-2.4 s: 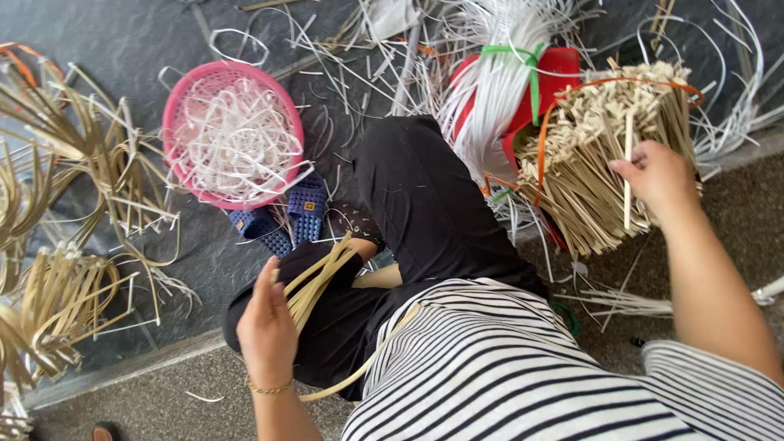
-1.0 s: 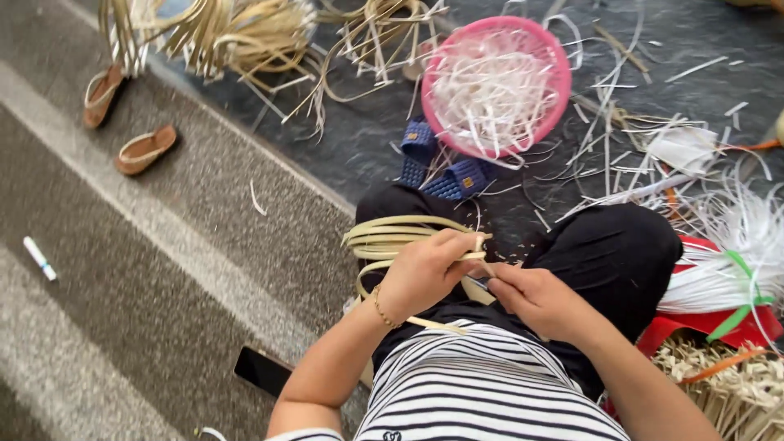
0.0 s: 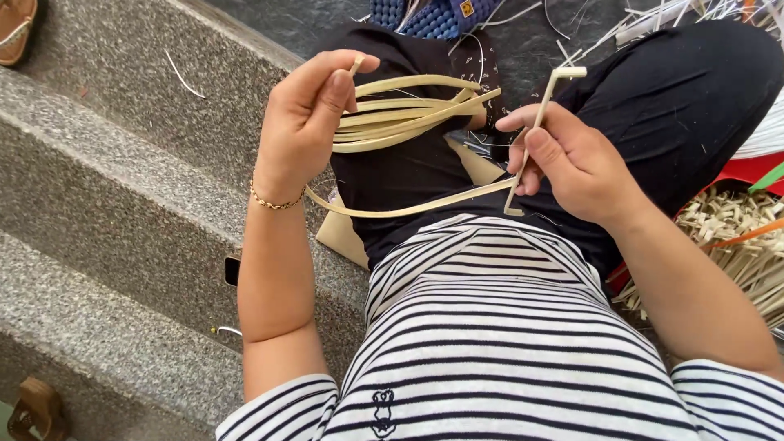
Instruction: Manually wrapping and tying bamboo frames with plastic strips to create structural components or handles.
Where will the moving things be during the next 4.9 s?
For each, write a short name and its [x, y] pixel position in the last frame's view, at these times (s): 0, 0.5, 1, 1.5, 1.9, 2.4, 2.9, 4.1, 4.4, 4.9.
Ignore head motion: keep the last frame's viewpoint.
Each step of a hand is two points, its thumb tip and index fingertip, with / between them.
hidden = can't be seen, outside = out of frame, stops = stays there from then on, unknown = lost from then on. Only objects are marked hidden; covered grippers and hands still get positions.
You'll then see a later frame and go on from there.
short bamboo crosspiece with bent ends: [530, 143] [488, 159] [466, 185] [471, 179] [471, 181] [482, 173] [484, 157] [479, 188] [478, 191] [484, 193]
long curved bamboo strip: [314, 198] [313, 216] [313, 200] [313, 196] [316, 186] [346, 172] [352, 160] [324, 207] [322, 207] [329, 211]
white plastic strip: hidden hidden hidden hidden hidden outside hidden hidden [623, 22] [569, 18]
left hand: [347, 70]/[365, 63] [349, 71]/[365, 62] [461, 133]/[470, 120] [459, 136]/[470, 121] [470, 140]/[469, 132] [477, 132]/[480, 124] [476, 119]/[480, 111] [478, 143]/[478, 134] [482, 146]/[480, 139] [490, 155]/[490, 143]
right hand: [533, 133]/[505, 129] [484, 154]/[463, 150] [460, 178]/[446, 176] [464, 172]/[446, 167] [460, 178]/[452, 180] outside outside unknown

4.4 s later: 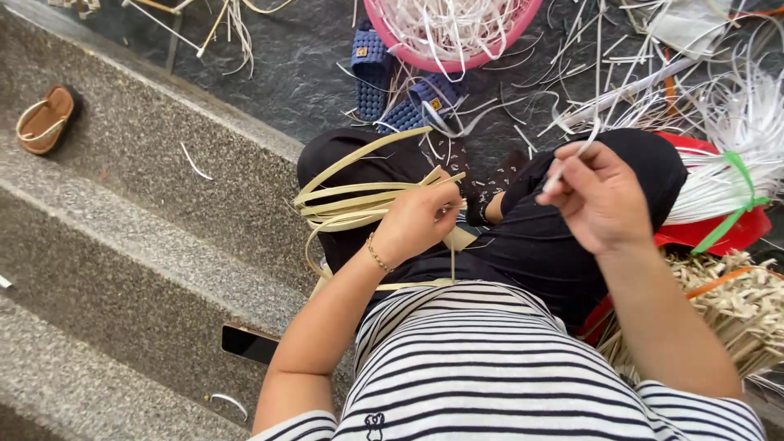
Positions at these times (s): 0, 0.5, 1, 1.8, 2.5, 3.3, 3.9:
white plastic strip: [559, 116] [518, 112] [518, 89] [536, 138] [489, 107] [511, 102] [466, 122]
left hand: [454, 210]/[452, 204] [461, 218]/[460, 208] [460, 216]/[462, 204] [463, 217]/[465, 210] [459, 215]/[461, 210] [478, 225]/[462, 225] [451, 217]/[457, 212]
right hand: [575, 162]/[567, 157] [513, 202]/[509, 194] [504, 210]/[498, 201] [478, 216]/[473, 207] [475, 227]/[481, 229] [470, 205]/[473, 204] [469, 209]/[476, 210]

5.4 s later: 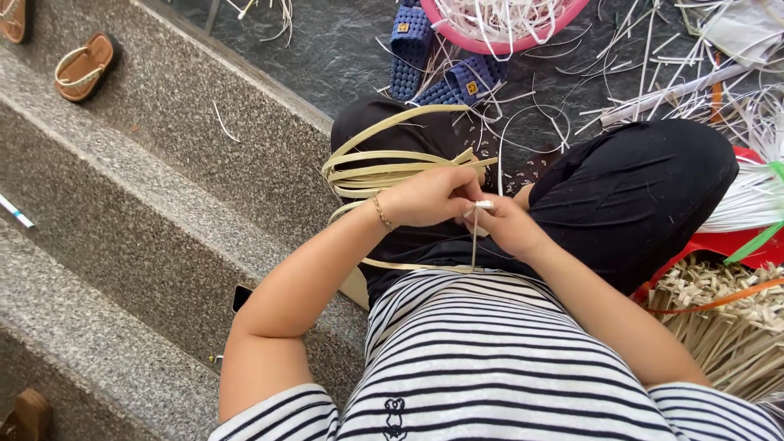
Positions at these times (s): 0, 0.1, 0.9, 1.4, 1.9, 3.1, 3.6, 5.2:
short bamboo crosspiece with bent ends: [474, 239] [474, 237] [477, 232] [482, 242] [487, 246] [478, 237] [467, 197] [470, 165]
long curved bamboo strip: [343, 249] [342, 249] [335, 237] [334, 250] [336, 245] [341, 227] [278, 207] [331, 251]
white plastic strip: [527, 110] [531, 107] [658, 180] [549, 156] [515, 115] [661, 190] [606, 95] [591, 226]
left hand: [471, 207]/[477, 201] [470, 205]/[475, 199] [485, 200]/[483, 195] [490, 212]/[475, 203] [487, 227]/[479, 220] [473, 211]/[473, 200] [459, 171]/[462, 158] [407, 150]/[393, 146]

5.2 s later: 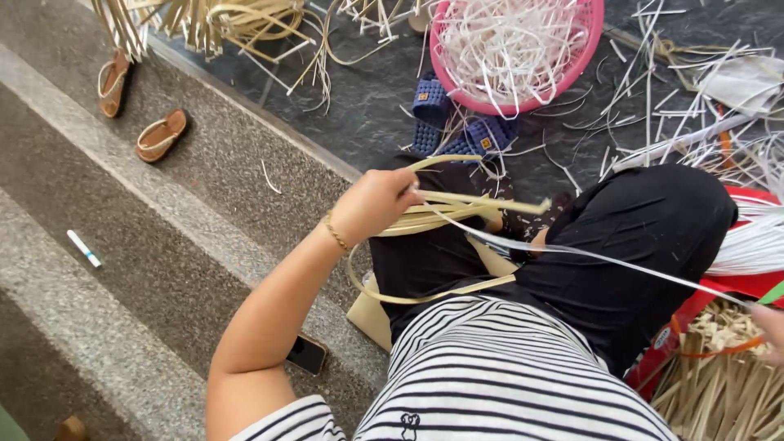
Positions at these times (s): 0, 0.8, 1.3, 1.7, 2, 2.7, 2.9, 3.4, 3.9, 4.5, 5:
short bamboo crosspiece with bent ends: [480, 201] [512, 216] [513, 230] [527, 259] [530, 262] [513, 265] [505, 256] [491, 246] [464, 219] [500, 282] [513, 272]
long curved bamboo strip: [354, 279] [354, 286] [354, 283] [362, 282] [362, 289] [359, 285] [356, 282] [358, 279] [355, 272] [382, 286] [359, 286]
white plastic strip: [600, 256] [617, 247] [622, 280] [583, 272] [464, 264] [594, 274] [596, 283] [602, 317] [581, 222] [569, 242] [578, 273]
left hand: [422, 189]/[410, 186] [448, 209]/[446, 209] [455, 230]/[445, 223] [457, 248]/[451, 242] [462, 240]/[457, 236] [462, 249]/[464, 244] [460, 249]/[462, 244] [460, 231]/[454, 233] [428, 215]/[414, 213] [457, 268]/[448, 261] [459, 261]/[452, 248]

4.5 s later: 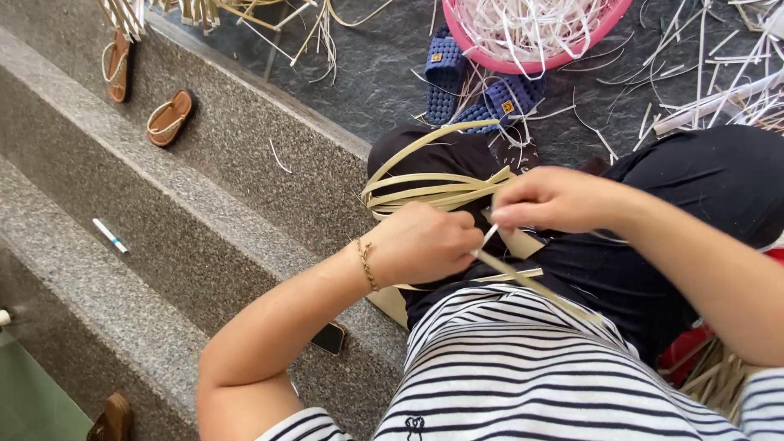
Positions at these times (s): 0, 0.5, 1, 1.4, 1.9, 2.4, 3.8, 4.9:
short bamboo crosspiece with bent ends: [521, 278] [534, 268] [539, 273] [539, 224] [540, 240] [543, 267] [529, 265] [513, 229]
long curved bamboo strip: [394, 284] [370, 285] [394, 289] [369, 283] [371, 284] [377, 287] stops
white plastic strip: [597, 234] [606, 267] [515, 226] [663, 274] [495, 256] [494, 250] [502, 244] [496, 244]
left hand: [473, 264]/[464, 256] [475, 257]/[468, 243] [483, 251]/[477, 247] [479, 216]/[470, 214] [484, 232]/[477, 226] [495, 249]/[498, 241] [489, 255]/[482, 248] [487, 228]/[470, 230]
right hand: [500, 233]/[510, 248] [499, 209]/[492, 223] [525, 218]/[524, 213] [506, 278]/[501, 274] [504, 283]/[494, 295] [506, 263]/[497, 274] [510, 242]/[503, 252] [523, 276]/[504, 273]

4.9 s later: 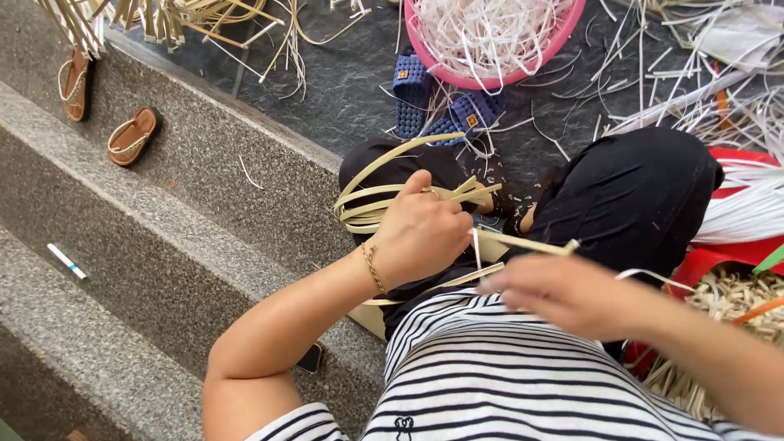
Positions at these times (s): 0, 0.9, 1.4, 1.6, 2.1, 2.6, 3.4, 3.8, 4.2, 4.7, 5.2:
short bamboo crosspiece with bent ends: [492, 236] [490, 248] [484, 251] [469, 229] [469, 240] [469, 249] [461, 239] [456, 239] [453, 236] [454, 239] [440, 233]
long curved bamboo strip: [363, 301] [362, 299] [339, 269] [340, 268] [337, 267] [334, 266] [340, 262] [338, 264] [337, 261] stops
white plastic strip: [477, 251] [482, 262] [489, 240] [482, 245] [477, 265] [479, 259] [481, 265] [481, 266] [481, 264] [492, 237] [495, 228]
left hand: [468, 236]/[451, 238] [471, 245]/[458, 246] [476, 249]/[471, 248] [471, 239]/[456, 240] [470, 247]/[463, 245] [472, 251]/[472, 249] [475, 249]/[474, 245] [476, 250]/[467, 247] [476, 246]/[468, 243] [483, 260]/[482, 255] [482, 259]/[475, 252]
right hand: [504, 281]/[486, 279] [491, 285]/[486, 289] [493, 251]/[487, 254] [504, 257]/[495, 254] [489, 295]/[475, 295] [490, 269]/[479, 273] [489, 281]/[482, 286] [491, 286]/[477, 289] [493, 279]/[481, 283] [498, 251]/[491, 255] [504, 232]/[506, 241]

